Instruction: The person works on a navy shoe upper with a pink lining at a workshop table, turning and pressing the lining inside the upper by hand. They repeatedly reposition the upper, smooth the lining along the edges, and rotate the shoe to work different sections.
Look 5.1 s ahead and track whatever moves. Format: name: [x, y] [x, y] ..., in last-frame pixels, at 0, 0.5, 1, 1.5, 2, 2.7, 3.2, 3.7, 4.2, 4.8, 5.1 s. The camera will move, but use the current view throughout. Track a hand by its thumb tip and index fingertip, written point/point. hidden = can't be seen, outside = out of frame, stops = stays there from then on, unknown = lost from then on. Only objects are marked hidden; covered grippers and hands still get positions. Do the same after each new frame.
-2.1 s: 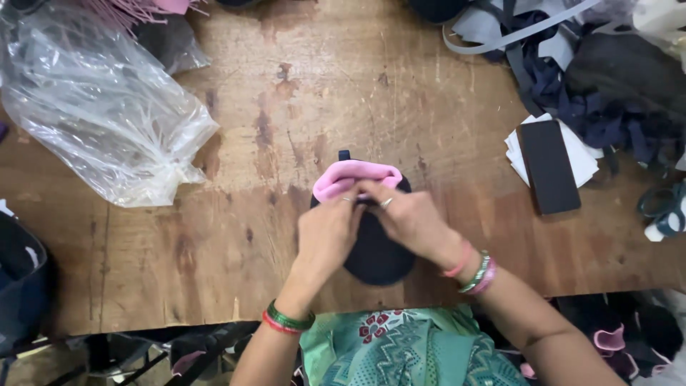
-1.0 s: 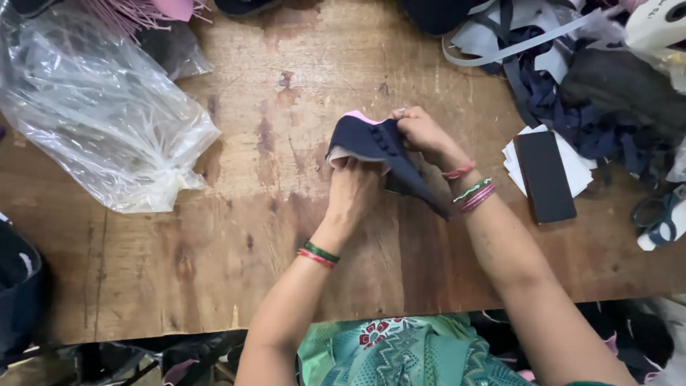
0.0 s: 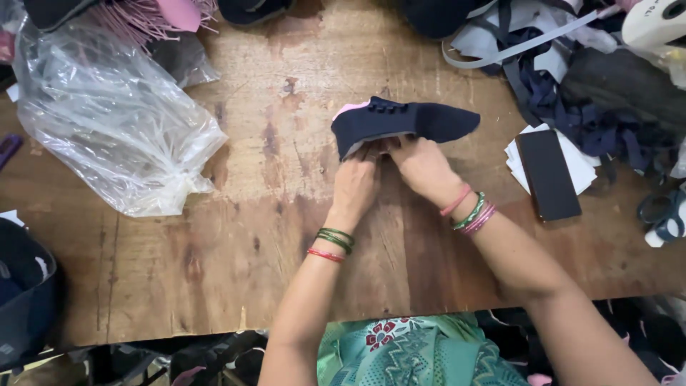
navy shoe upper with pink lining: [397, 123] [365, 137] [389, 111] [385, 119] [378, 163] [357, 157] [372, 151] [403, 150] [405, 151] [414, 150] [408, 151]
left hand: [372, 165]/[379, 143] [343, 154]/[347, 138] [351, 150]/[350, 132] [350, 163]/[350, 164] [359, 202]/[350, 184] [367, 222]/[346, 186] [346, 199]/[345, 181] [408, 200]/[401, 164] [377, 172]/[380, 153] [392, 184]/[392, 175] [395, 173]/[385, 147]
right hand: [403, 156]/[391, 140] [382, 187]/[386, 182] [354, 135]/[345, 124] [364, 157]/[361, 139] [363, 214]/[361, 175] [329, 170]/[324, 161] [341, 169]/[335, 166] [406, 193]/[401, 183] [411, 166]/[404, 157] [408, 160]/[400, 150] [402, 165]/[396, 157]

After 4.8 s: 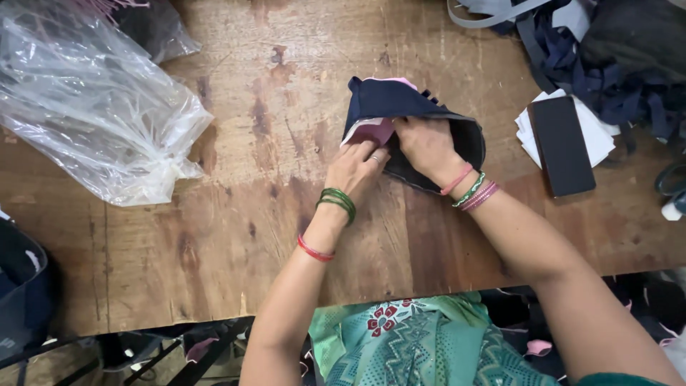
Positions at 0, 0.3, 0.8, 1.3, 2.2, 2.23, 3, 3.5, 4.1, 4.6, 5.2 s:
navy shoe upper with pink lining: [407, 120] [401, 122] [409, 112] [415, 121] [412, 121] [413, 118] [407, 104] [369, 125] [337, 134] [331, 119] [335, 114]
left hand: [385, 158]/[384, 148] [387, 146]/[376, 119] [382, 147]/[382, 140] [409, 153]/[395, 118] [394, 167]/[375, 139] [394, 169]/[375, 137] [361, 201]/[368, 183] [367, 178]/[372, 163] [344, 146]/[348, 129] [346, 121]/[350, 106] [349, 128]/[348, 122]
right hand: [401, 131]/[394, 121] [394, 137]/[388, 129] [400, 135]/[389, 116] [430, 154]/[409, 132] [415, 166]/[394, 136] [414, 167]/[394, 134] [353, 127]/[357, 117] [362, 158]/[359, 138] [362, 148]/[361, 138] [366, 133]/[355, 115] [369, 133]/[358, 115]

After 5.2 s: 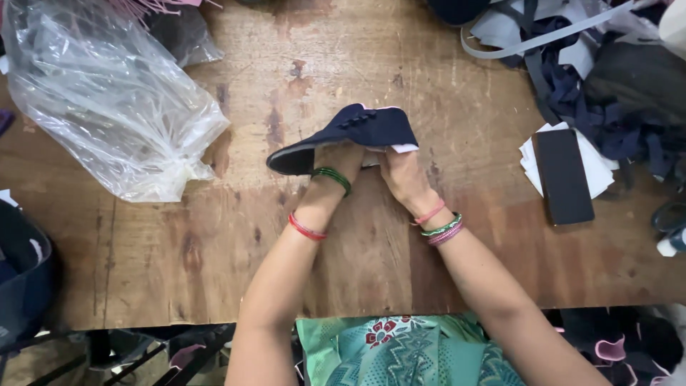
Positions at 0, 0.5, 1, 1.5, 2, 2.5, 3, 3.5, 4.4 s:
navy shoe upper with pink lining: [348, 133] [352, 126] [361, 128] [379, 153] [389, 113] [357, 129] [352, 127] [349, 128] [340, 130]
left hand: [360, 147]/[359, 141] [361, 127]/[367, 109] [364, 147]/[367, 134] [375, 193]/[381, 165] [371, 168]/[377, 155] [387, 157]/[384, 154] [356, 140]/[361, 135] [364, 137]/[365, 135] [348, 172]/[360, 159]
right hand: [381, 154]/[372, 136] [381, 146]/[372, 127] [367, 182]/[380, 150] [371, 157]/[372, 145] [367, 167]/[370, 148] [375, 167]/[370, 142] [378, 145]/[374, 123] [386, 142]/[374, 123] [363, 142]/[355, 131]

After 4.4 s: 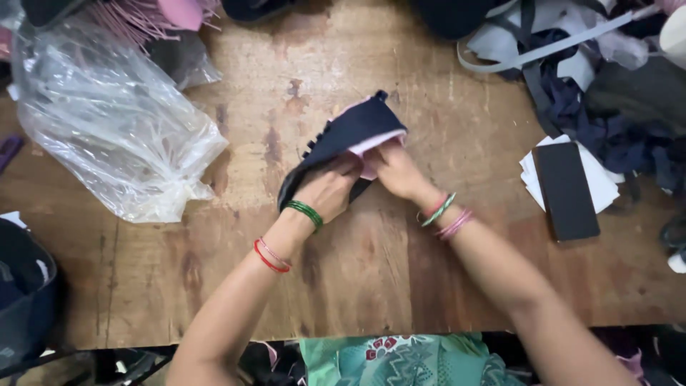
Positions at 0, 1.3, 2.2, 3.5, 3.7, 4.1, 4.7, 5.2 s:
navy shoe upper with pink lining: [338, 145] [332, 163] [314, 171] [323, 169] [356, 174] [377, 192] [364, 231] [383, 256]
left hand: [346, 185]/[357, 172] [345, 206]/[351, 177] [358, 123]/[340, 94] [342, 219]/[345, 205] [371, 194]/[374, 183] [383, 205]/[376, 179] [366, 290]/[363, 273] [385, 294]/[380, 272]
right hand: [360, 155]/[352, 145] [348, 232]/[351, 177] [338, 235]/[344, 193] [348, 190]/[337, 167] [373, 222]/[370, 205] [378, 199]/[383, 181] [395, 235]/[381, 209] [365, 249]/[362, 228]

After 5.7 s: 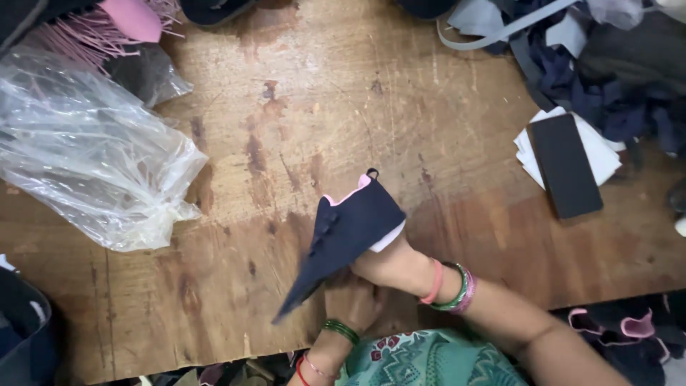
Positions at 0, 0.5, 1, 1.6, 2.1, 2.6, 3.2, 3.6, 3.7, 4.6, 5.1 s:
navy shoe upper with pink lining: [345, 238] [370, 247] [355, 224] [308, 175] [367, 196] hidden hidden hidden hidden hidden hidden
navy shoe upper with pink lining: [30, 13] [30, 13] [30, 13] [30, 13] [30, 13] [30, 13] outside [317, 203] [332, 204] [348, 182] [344, 164]
left hand: [384, 281]/[371, 265] [389, 249]/[390, 217] [354, 254]/[351, 228] [308, 246]/[293, 226] [308, 222]/[321, 201] [210, 115]/[201, 98] [227, 70]/[224, 36] [353, 247]/[340, 222] [348, 251]/[347, 232] [367, 213]/[369, 182] [344, 167]/[345, 164]
right hand: [340, 235]/[325, 209] [363, 200]/[357, 164] [369, 245]/[364, 219] [308, 235]/[297, 186] [419, 171]/[389, 159] [574, 255]/[574, 232] [431, 248]/[433, 232] [372, 225]/[371, 193] [376, 224]/[375, 194] [376, 192]/[369, 165] [380, 168]/[373, 144]

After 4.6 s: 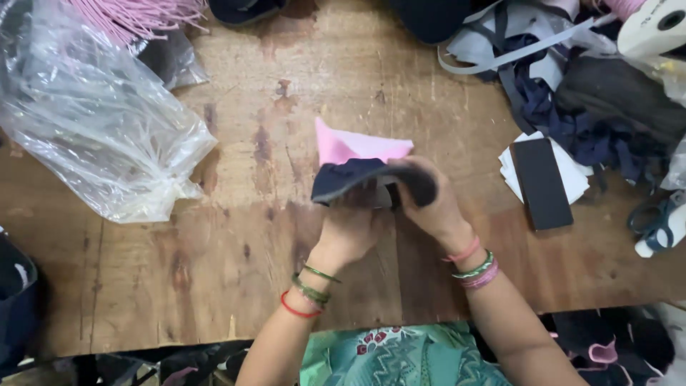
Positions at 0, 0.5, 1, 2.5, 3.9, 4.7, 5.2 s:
navy shoe upper with pink lining: [370, 177] [365, 162] [340, 160] [377, 120] [353, 134] [339, 144] [346, 156]
left hand: [378, 215]/[381, 187] [358, 172]/[359, 169] [327, 172]/[347, 149] [373, 144]/[377, 112] [346, 154]/[332, 133] [356, 182]/[344, 150] [350, 176]/[341, 148]
right hand: [391, 191]/[388, 165] [395, 171]/[392, 148] [366, 207]/[353, 178] [353, 106]/[354, 104] [343, 185]/[339, 160] [341, 193]/[334, 166] [358, 208]/[349, 172]

